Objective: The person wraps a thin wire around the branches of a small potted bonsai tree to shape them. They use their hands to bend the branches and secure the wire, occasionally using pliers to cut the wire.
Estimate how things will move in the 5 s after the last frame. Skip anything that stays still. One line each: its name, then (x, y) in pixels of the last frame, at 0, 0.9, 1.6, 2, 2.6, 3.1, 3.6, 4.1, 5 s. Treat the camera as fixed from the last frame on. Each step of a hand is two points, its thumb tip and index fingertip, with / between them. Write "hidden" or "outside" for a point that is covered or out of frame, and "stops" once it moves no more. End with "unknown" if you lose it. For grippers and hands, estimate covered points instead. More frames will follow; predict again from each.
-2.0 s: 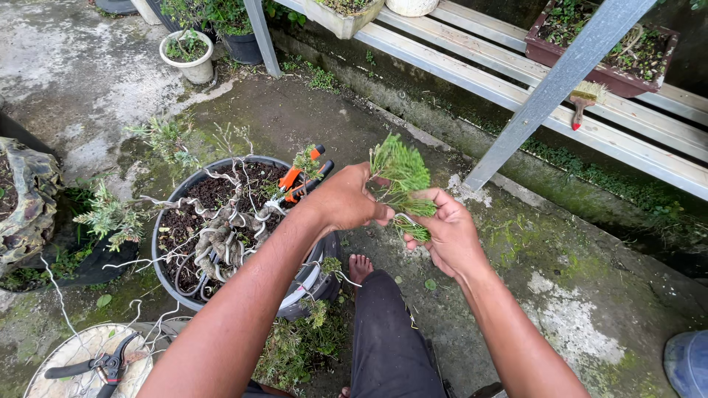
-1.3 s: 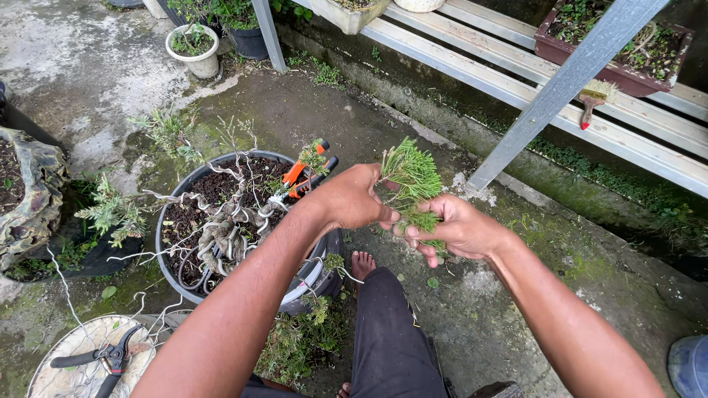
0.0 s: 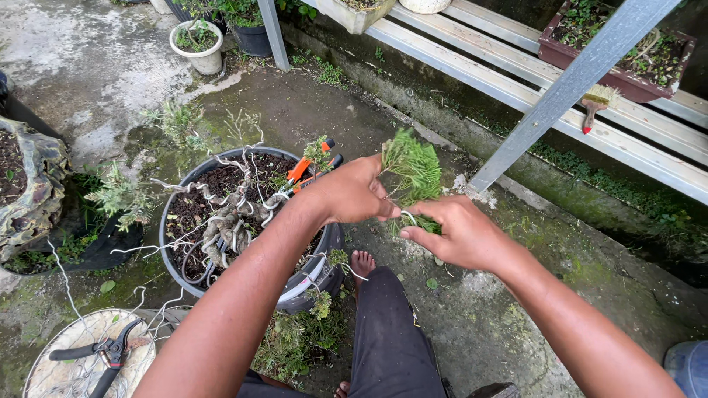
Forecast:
left hand: (397, 217)/(387, 168) (394, 201)/(386, 190) (392, 195)/(380, 176) (394, 193)/(384, 174) (401, 202)/(390, 181) (405, 201)/(394, 179) (406, 200)/(395, 180) (403, 211)/(389, 184) (404, 226)/(392, 201)
right hand: (407, 235)/(402, 218) (409, 226)/(411, 216) (421, 227)/(404, 219) (426, 222)/(408, 217) (415, 217)/(402, 209) (411, 209)/(405, 209) (422, 217)/(407, 200) (426, 233)/(415, 218) (437, 248)/(420, 216)

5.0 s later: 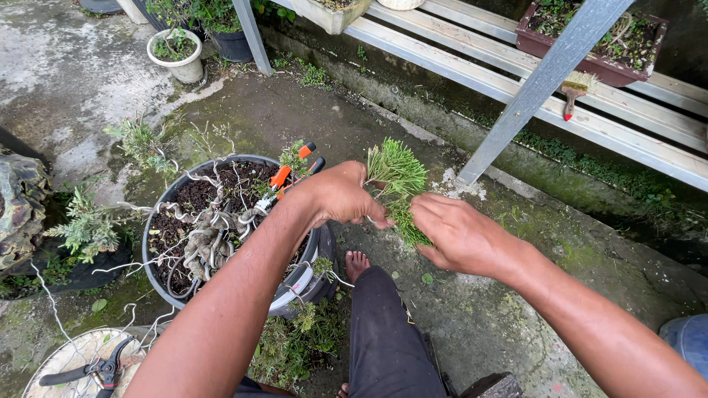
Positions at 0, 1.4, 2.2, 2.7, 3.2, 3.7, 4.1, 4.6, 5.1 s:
long bonsai branch with green foliage: (387, 193) (382, 191) (331, 214) (329, 224) (317, 218) (344, 218) (344, 219) (336, 227) (339, 221)
thin silver shaping wire: (382, 219) (391, 213) (314, 217) (314, 217) (314, 217) (314, 217) (314, 217) (314, 217) (309, 222)
left hand: (387, 225)/(373, 200) (397, 215)/(382, 181) (131, 387)/(148, 384) outside outside outside outside (138, 314)/(115, 294) (228, 207)/(224, 186)
right hand: (422, 244)/(403, 213) (402, 211)/(410, 212) (286, 233)/(299, 200) (270, 208)/(314, 231) (276, 205)/(292, 205) (368, 206)/(374, 213) (367, 234)/(372, 231) (323, 239)/(338, 231) (302, 239)/(318, 217)

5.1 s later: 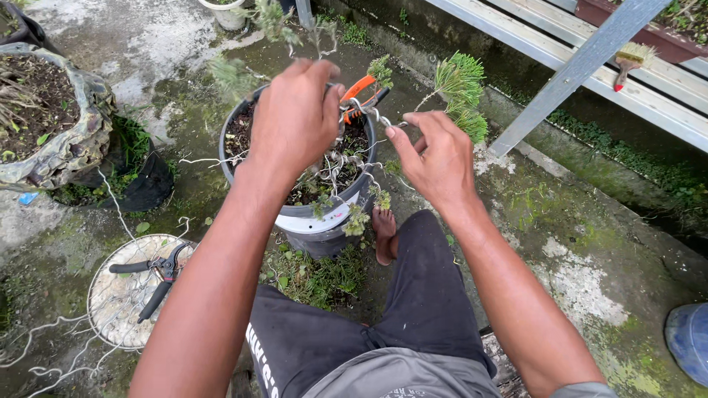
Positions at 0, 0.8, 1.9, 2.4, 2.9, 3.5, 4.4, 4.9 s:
long bonsai branch with green foliage: (426, 119) (416, 121) (409, 119) (404, 122) (401, 128) (409, 123) (410, 123) (415, 115)
thin silver shaping wire: (392, 125) (383, 119) (387, 115) (378, 114) (394, 125) (407, 121) (410, 120) (413, 115)
left hand: (337, 88)/(332, 72) (338, 110)/(345, 111) (283, 196)/(275, 167) (298, 145)/(280, 129) (336, 107)/(326, 124) (350, 104)/(309, 123) (348, 104)/(328, 130) (344, 106)/(334, 122)
right hand: (391, 131)/(404, 117) (370, 129)/(387, 117) (391, 124)/(390, 120) (382, 119)/(391, 114) (404, 136)/(399, 145) (382, 117)/(381, 128) (376, 108)/(385, 126) (379, 112)/(393, 131)

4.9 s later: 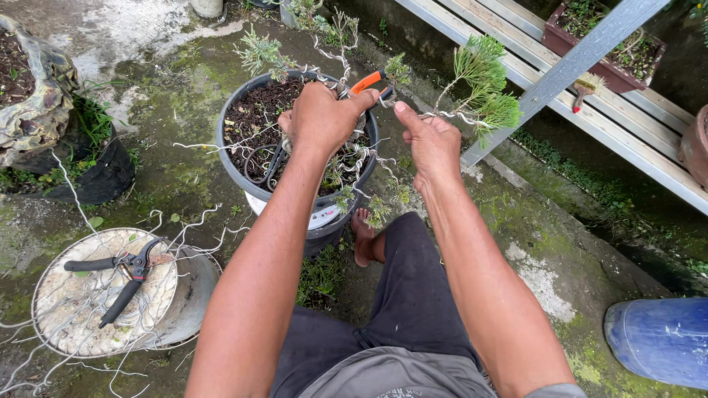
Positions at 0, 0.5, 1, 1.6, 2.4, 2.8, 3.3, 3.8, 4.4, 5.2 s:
long bonsai branch with green foliage: (437, 113) (444, 105) (447, 93) (443, 106) (441, 89) (447, 100) (446, 99) (445, 98) (442, 102) (440, 105)
thin silver shaping wire: (427, 114) (430, 108) (432, 100) (434, 108) (427, 98) (433, 105) (432, 106) (430, 104) (426, 109) (426, 109)
left hand: (371, 98)/(357, 113) (370, 98)/(358, 107) (369, 99)/(360, 107) (368, 97)/(359, 106) (368, 95)/(358, 108) (370, 79)/(352, 116) (372, 94)/(349, 120) (369, 90)/(345, 119) stops
right hand: (398, 108)/(409, 128) (398, 106)/(410, 125) (399, 101)/(412, 115) (404, 100)/(403, 121) (398, 101)/(409, 120) (404, 101)/(409, 128) (404, 109)/(410, 131) (406, 109)/(412, 130) (421, 144)/(429, 143) (439, 164)/(443, 168)

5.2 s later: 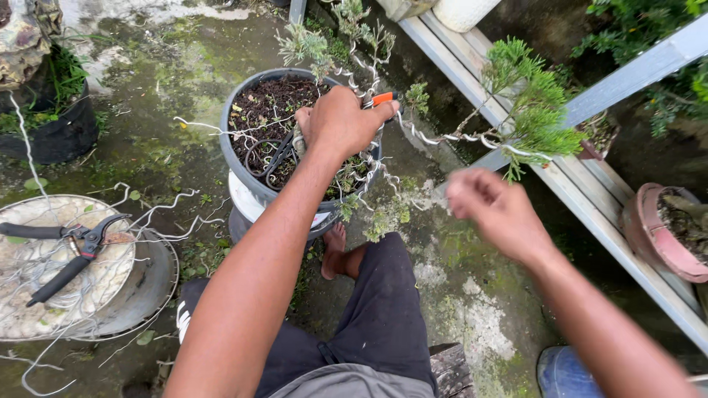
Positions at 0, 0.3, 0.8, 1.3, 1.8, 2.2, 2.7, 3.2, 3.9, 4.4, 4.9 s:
long bonsai branch with green foliage: (459, 136) (460, 134) (460, 126) (457, 125) (457, 116) (459, 129) (458, 127) (453, 120) (449, 111) (461, 107) (464, 118)
thin silver shaping wire: (442, 138) (445, 137) (444, 131) (442, 132) (442, 123) (443, 134) (441, 132) (414, 124) (405, 120) (454, 111) (453, 123)
left hand: (392, 107)/(365, 128) (391, 106)/(372, 127) (392, 106)/(366, 129) (390, 103)/(366, 127) (391, 97)/(362, 127) (390, 100)/(370, 127) (390, 103)/(364, 130) (390, 105)/(363, 133) (384, 94)/(362, 127) (390, 98)/(363, 127) (393, 102)/(364, 130)
right hand: (449, 190)/(451, 195) (480, 133)/(463, 142) (476, 121)/(457, 118) (476, 123)/(457, 115) (476, 113)/(455, 100) (471, 134)/(451, 120) (472, 129)/(453, 115) (497, 100)/(454, 117) (483, 94)/(450, 121) (507, 106)/(448, 102) (497, 121)/(463, 105)

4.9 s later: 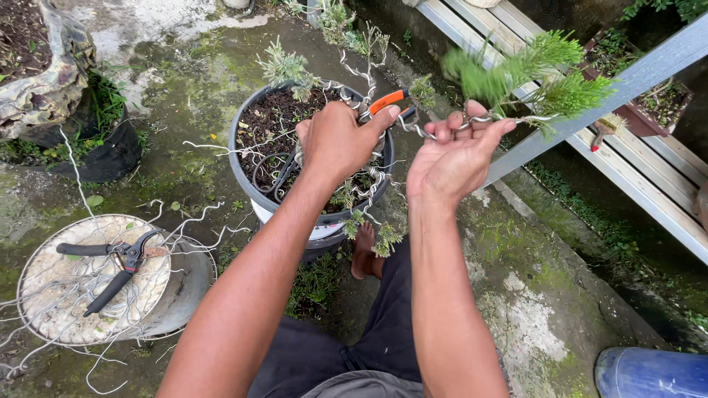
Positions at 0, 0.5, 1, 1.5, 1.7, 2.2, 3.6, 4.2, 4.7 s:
long bonsai branch with green foliage: (473, 122) (466, 109) (474, 111) (458, 109) (459, 108) (464, 113) (476, 121) (477, 124) (481, 104)
thin silver shaping wire: (462, 127) (418, 121) (418, 126) (414, 116) (414, 117) (434, 134) (452, 136) (486, 120) hidden
left hand: (393, 112)/(366, 144) (389, 108)/(366, 139) (390, 110)/(363, 145) (389, 107)/(364, 141) (389, 107)/(364, 141) (391, 106)/(366, 141) (389, 118)/(343, 98) (437, 148)/(455, 124) (437, 142)/(430, 150)
right hand: (512, 123)/(472, 106) (500, 102)/(475, 91) (515, 114)/(474, 100) (516, 89)/(460, 107) (504, 83)/(460, 110) (537, 116)/(507, 97) (511, 102)/(498, 100) (484, 125)/(507, 107) (498, 142)/(506, 92)

